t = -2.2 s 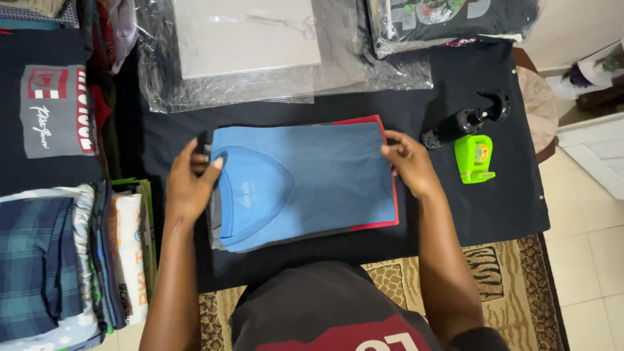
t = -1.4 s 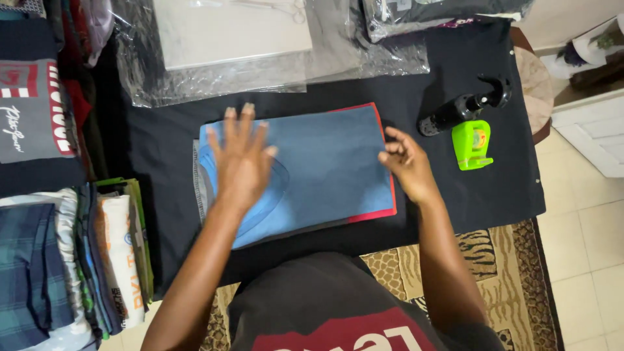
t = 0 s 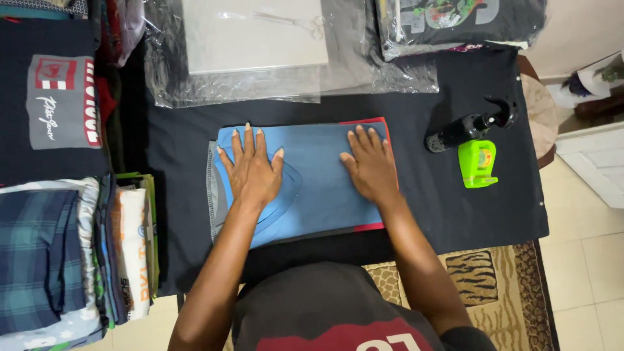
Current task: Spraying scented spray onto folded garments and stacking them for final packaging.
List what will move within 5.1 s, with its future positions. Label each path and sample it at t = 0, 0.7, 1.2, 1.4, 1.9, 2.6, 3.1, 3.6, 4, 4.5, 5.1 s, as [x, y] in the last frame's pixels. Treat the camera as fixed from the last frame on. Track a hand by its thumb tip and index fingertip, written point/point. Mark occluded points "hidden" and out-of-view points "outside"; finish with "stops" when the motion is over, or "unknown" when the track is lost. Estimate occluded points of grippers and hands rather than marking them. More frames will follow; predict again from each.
black spray bottle: [464, 130] [464, 130] [464, 130] [464, 130] [464, 130] [464, 130] [472, 128] [360, 148] [314, 149] [351, 156] [406, 180]
left hand: [281, 153]/[257, 132] [307, 197]/[285, 163] [279, 217]/[254, 183] [265, 224]/[239, 191] [284, 151]/[265, 131] [277, 146]/[260, 128] [366, 175]/[345, 142] [287, 155]/[269, 136] [241, 150]/[226, 132] [245, 151]/[229, 133] [246, 151]/[231, 134]
right hand: [342, 157]/[352, 133] [313, 185]/[323, 155] [356, 199]/[374, 168] [369, 210]/[390, 179] [315, 162]/[323, 133] [455, 155]/[462, 155] [483, 105]/[509, 83] [323, 141]/[320, 127] [254, 138]/[270, 140] [302, 143]/[310, 141] [368, 157]/[369, 162]

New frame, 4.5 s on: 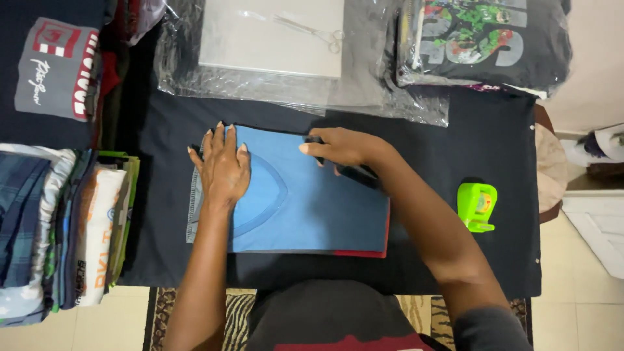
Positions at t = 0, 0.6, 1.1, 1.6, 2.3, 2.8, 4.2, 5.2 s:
black spray bottle: [349, 170] [401, 203] [395, 240] [302, 249] [299, 256] [354, 279] [406, 203] [478, 161]
left hand: [243, 149]/[230, 129] [244, 149]/[231, 130] [248, 205]/[227, 170] [222, 256]/[227, 228] [226, 254]/[229, 230] [326, 199]/[331, 171] [383, 227]/[388, 184] [384, 176]/[385, 139]
right hand: [300, 149]/[310, 149] [365, 173]/[366, 178] [360, 223]/[371, 218] [272, 243]/[288, 234] [273, 247]/[285, 238] [337, 232]/[342, 248] [388, 156]/[389, 175] [500, 145]/[521, 136]

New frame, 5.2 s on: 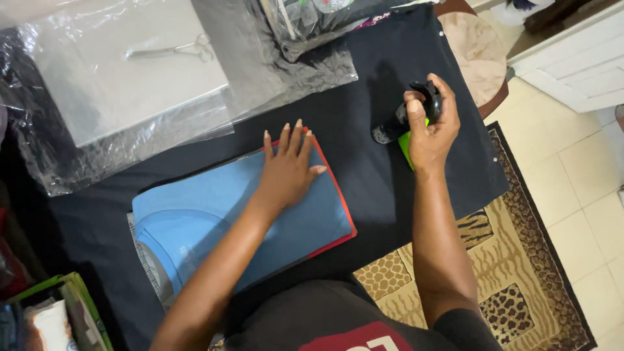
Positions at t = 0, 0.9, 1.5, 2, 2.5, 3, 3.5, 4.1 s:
black spray bottle: [403, 119] [392, 132] stops
left hand: [324, 169]/[308, 132] [316, 164]/[311, 133] [265, 198]/[242, 168] [228, 214]/[197, 188] [218, 222]/[189, 194] [197, 243]/[161, 216] [40, 254]/[60, 227] outside
right hand: [413, 100]/[431, 79] [305, 208]/[325, 171] [281, 202]/[287, 163] [280, 182]/[281, 155] [284, 178]/[285, 153] [272, 175]/[279, 147] [10, 221]/[9, 192] outside

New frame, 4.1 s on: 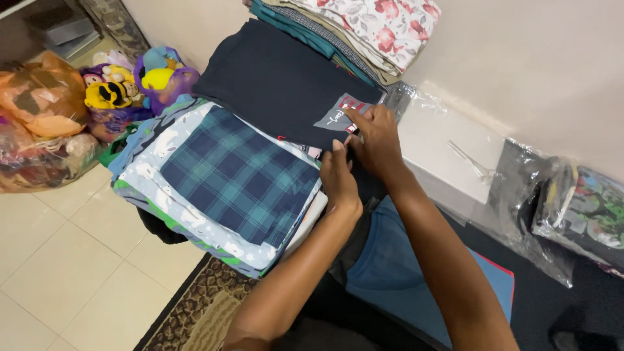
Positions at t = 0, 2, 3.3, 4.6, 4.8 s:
folded navy Phat Farm T-shirt: [285, 86] [486, 204] [416, 270] stops
left hand: [334, 143]/[348, 136] [371, 209]/[368, 175] [352, 271]/[354, 218] [437, 258]/[435, 232] [424, 244]/[416, 214]
right hand: [353, 137]/[348, 108] outside [484, 329]/[506, 308] [445, 261]/[455, 250] [465, 272]/[472, 261]

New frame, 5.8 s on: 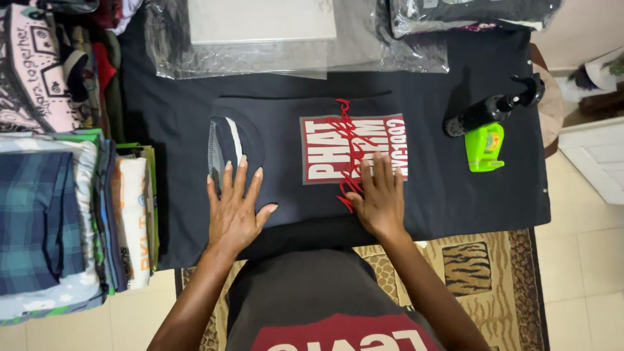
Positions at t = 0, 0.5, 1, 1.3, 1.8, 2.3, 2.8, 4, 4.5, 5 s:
black spray bottle: [485, 113] [485, 113] [485, 113] [485, 113] [485, 113] [485, 113] [482, 103] [360, 119] [405, 134] [427, 170]
left hand: [275, 206]/[259, 170] [306, 148]/[288, 114] [287, 120]/[267, 99] [287, 144]/[265, 115] [270, 215]/[247, 186] [268, 190]/[246, 160] [277, 131]/[257, 111] [261, 133]/[238, 114] [265, 132]/[241, 115] [279, 162]/[256, 135]
right hand: [347, 194]/[365, 160] [350, 138]/[359, 109] [358, 126]/[370, 104] [379, 163]/[393, 135] [401, 190]/[414, 164] [514, 121]/[564, 102] [488, 75]/[503, 52] [325, 121]/[341, 121] [374, 130]/[386, 132] [401, 160]/[400, 153]

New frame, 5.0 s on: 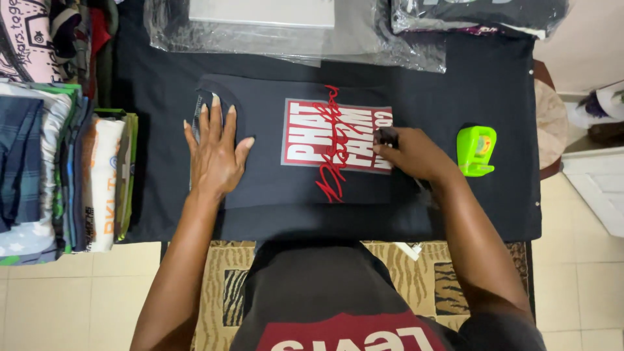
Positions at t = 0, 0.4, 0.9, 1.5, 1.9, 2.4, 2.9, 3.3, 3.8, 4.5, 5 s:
black spray bottle: [408, 166] [392, 208] [346, 223] [262, 220] [272, 220] [316, 232] [357, 236] [384, 230] [410, 195] [419, 158] [476, 112]
left hand: [252, 140]/[231, 111] [235, 209]/[225, 169] [205, 213]/[216, 183] [210, 192]/[201, 189] [206, 188]/[198, 185] [201, 191]/[186, 166] [335, 157]/[337, 127] [352, 174]/[359, 138] [367, 166]/[365, 127] [383, 106]/[389, 86] [384, 100]/[390, 80]
right hand: [376, 149]/[378, 144] [364, 190]/[371, 179] [307, 206]/[320, 186] [222, 216]/[233, 198] [234, 215]/[244, 195] [285, 206]/[295, 196] [341, 201]/[344, 192] [371, 194]/[373, 183] [395, 158]/[389, 147] [413, 115]/[409, 112] [495, 85]/[521, 73]

